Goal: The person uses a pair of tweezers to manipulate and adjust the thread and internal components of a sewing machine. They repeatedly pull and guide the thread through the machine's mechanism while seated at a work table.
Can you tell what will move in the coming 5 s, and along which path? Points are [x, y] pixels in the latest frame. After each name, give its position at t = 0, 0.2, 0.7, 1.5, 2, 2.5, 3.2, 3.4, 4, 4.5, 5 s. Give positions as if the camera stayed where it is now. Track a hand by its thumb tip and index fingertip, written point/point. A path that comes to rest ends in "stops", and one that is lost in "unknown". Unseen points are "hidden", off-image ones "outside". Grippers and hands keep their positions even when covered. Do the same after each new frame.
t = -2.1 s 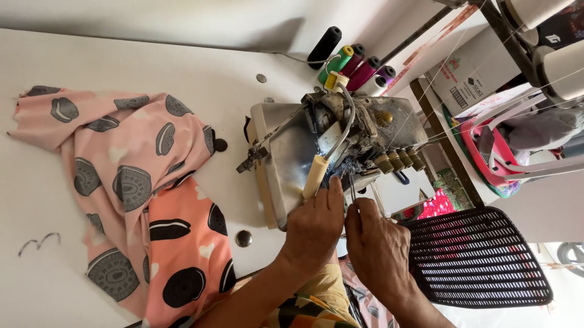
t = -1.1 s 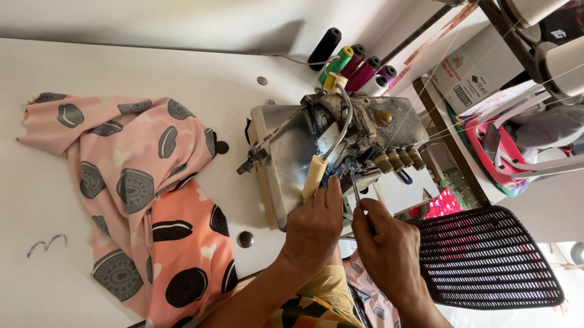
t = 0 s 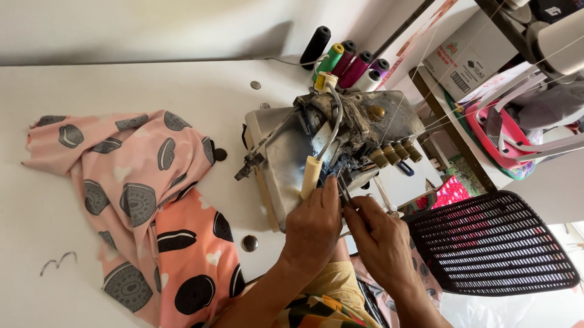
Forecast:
metal tweezers: [346, 193] [347, 203] [360, 194] [371, 183] [367, 179] stops
left hand: [334, 189]/[332, 176] [338, 191]/[333, 176] [342, 190]/[342, 177] [346, 189]/[342, 173] [341, 190]/[338, 175] [338, 188]/[336, 174] [338, 188]/[333, 172] [340, 188]/[334, 175] [338, 190]/[334, 177] stops
right hand: [347, 211]/[347, 210] [347, 211]/[339, 213] [362, 215]/[360, 205] [381, 194]/[369, 192] [376, 187]/[364, 194] [374, 186]/[371, 195] [374, 186]/[365, 191] [373, 184]/[366, 193] [379, 189]/[369, 197] [371, 183]/[365, 188] [375, 187]/[367, 194]

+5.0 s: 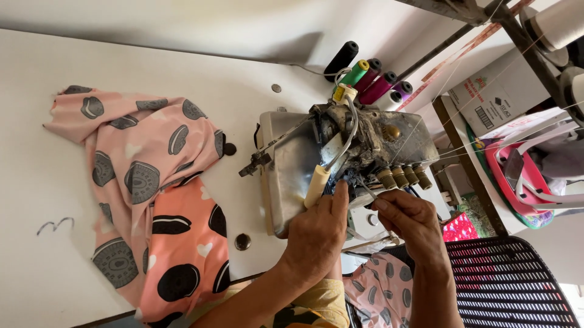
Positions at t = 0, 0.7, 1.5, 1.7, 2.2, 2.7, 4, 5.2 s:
metal tweezers: [370, 192] [382, 196] [395, 201] [395, 201] [399, 204] [403, 214] [390, 210] [387, 209]
left hand: [341, 203]/[342, 183] [360, 195]/[360, 183] [370, 195]/[372, 190] [369, 194]/[372, 189] [371, 199]/[374, 197] [372, 196]/[373, 187] [372, 199]/[373, 196] [367, 200]/[360, 187]
right hand: [379, 204]/[370, 209] [391, 206]/[383, 214] [407, 212]/[394, 216] [408, 211]/[396, 218] [409, 214]/[398, 222] [415, 223]/[403, 233] [398, 225]/[388, 231] [393, 222]/[382, 228]

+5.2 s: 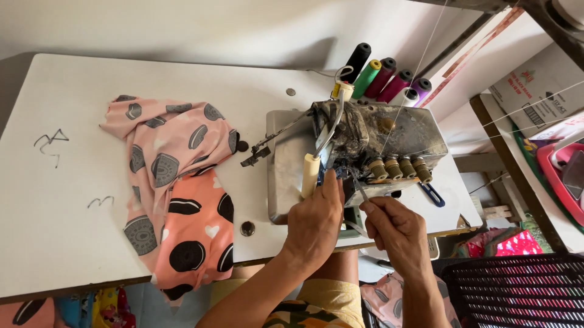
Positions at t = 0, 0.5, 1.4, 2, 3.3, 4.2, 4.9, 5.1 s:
metal tweezers: [363, 194] [364, 194] [368, 196] [361, 199] [344, 212] hidden [375, 197] [375, 196]
white sewing thread: hidden hidden hidden hidden [321, 216] [344, 242] [344, 210] [344, 209]
left hand: [341, 183]/[333, 171] [346, 180]/[345, 175] [353, 188]/[356, 188] [347, 196]/[338, 182] [304, 265]/[307, 261] [340, 220]/[336, 213] [339, 215]/[343, 214] [339, 217]/[344, 214]
right hand: [368, 206]/[359, 213] [369, 207]/[361, 212] [375, 210]/[367, 218] [368, 215]/[360, 224] [328, 221]/[328, 207] [319, 273]/[317, 270] [343, 204]/[344, 203] [347, 201]/[346, 200]

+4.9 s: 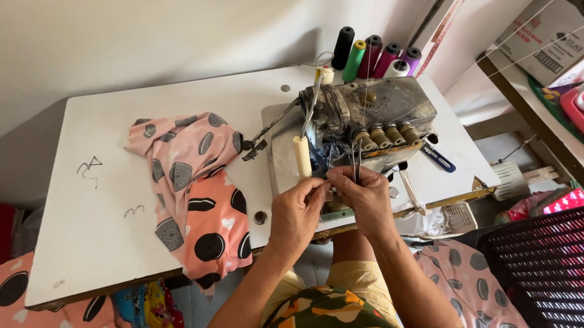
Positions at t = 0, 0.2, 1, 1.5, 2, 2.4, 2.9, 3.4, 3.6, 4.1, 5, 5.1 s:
white sewing thread: [329, 180] [328, 179] [333, 168] [330, 168] [334, 169] [336, 169] [334, 170] [334, 172] [335, 170] [330, 167] [332, 181] [332, 181]
left hand: [324, 186]/[329, 185] [323, 186]/[329, 184] [330, 168]/[331, 167] [322, 168]/[324, 167] [328, 171]/[335, 172] [331, 169]/[332, 172] [326, 171]/[330, 172] [324, 171]/[330, 171] [329, 173]/[334, 173] [327, 175]/[335, 176] [327, 176]/[332, 176] [325, 176]/[330, 177]
right hand: [327, 175]/[329, 174] [330, 171]/[330, 171] [336, 177]/[337, 177] [339, 176]/[337, 176] [342, 178]/[340, 178] [343, 178]/[341, 179] [341, 180]/[339, 181] [344, 179]/[340, 180] [340, 180]/[338, 181] [336, 168]/[336, 167] [333, 189]/[336, 184] [334, 188]/[336, 185]

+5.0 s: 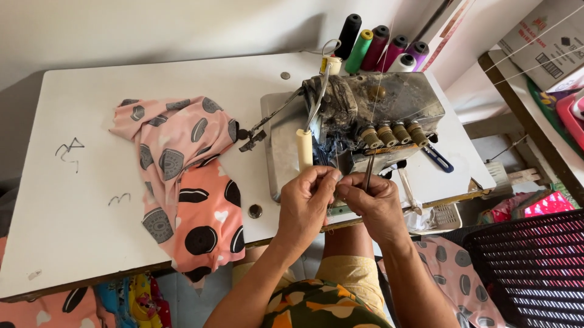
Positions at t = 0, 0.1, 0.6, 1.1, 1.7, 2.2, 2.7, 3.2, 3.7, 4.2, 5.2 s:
metal tweezers: [369, 173] [368, 172] [366, 178] [365, 161] [366, 160] [368, 160] [431, 158] [428, 174] stops
blue-handled thread snips: [438, 159] [438, 159] [438, 159] [438, 159] [438, 159] [438, 159] [431, 156] [427, 154] [415, 194] [326, 217] [435, 160]
white sewing thread: [338, 180] [338, 180] [335, 184] [333, 177] [336, 178] [335, 176] [322, 206] [311, 202] [324, 183] [319, 216] [327, 159]
left hand: [335, 176]/[339, 176] [333, 175]/[336, 176] [332, 185]/[336, 182] [333, 184]/[335, 183] [333, 187]/[338, 182] [330, 187]/[334, 180] [314, 257]/[314, 264] [310, 223]/[310, 217] [319, 199]/[318, 197] [318, 228]/[321, 231] [319, 157]/[317, 159]
right hand: [338, 188]/[341, 183] [338, 188]/[341, 184] [335, 191]/[340, 186] [338, 180]/[341, 175] [337, 178]/[341, 171] [342, 177]/[345, 172] [437, 171]/[439, 160] [418, 158]/[430, 156] [406, 201]/[413, 192] [331, 222]/[334, 212] [366, 192]/[368, 182]

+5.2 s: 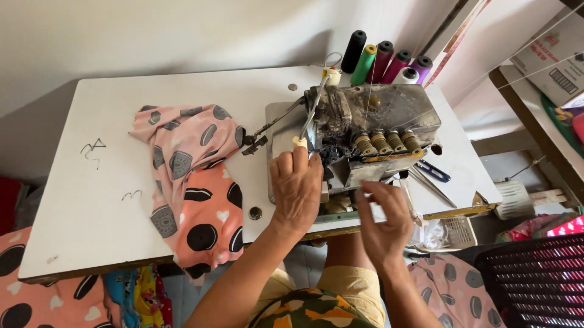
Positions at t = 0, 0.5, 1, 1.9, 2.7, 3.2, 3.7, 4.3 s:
white sewing thread: [322, 161] [328, 169] [337, 174] [341, 177] [334, 159] stops
cream gooseneck lamp: [300, 144] [300, 144] [303, 150] [278, 146] stops
left hand: [315, 159]/[313, 161] [328, 176]/[323, 182] [337, 167]/[336, 155] [343, 155]/[343, 156] [333, 162]/[336, 158] [333, 166]/[335, 161] [330, 164]/[334, 161] [326, 153]/[329, 151]
right hand: [358, 194]/[359, 183] [332, 166]/[327, 169] [337, 193]/[337, 189] [338, 194]/[341, 190] [339, 159]/[337, 157] [336, 159]/[336, 157] [333, 158]/[334, 157] [334, 164]/[334, 161]

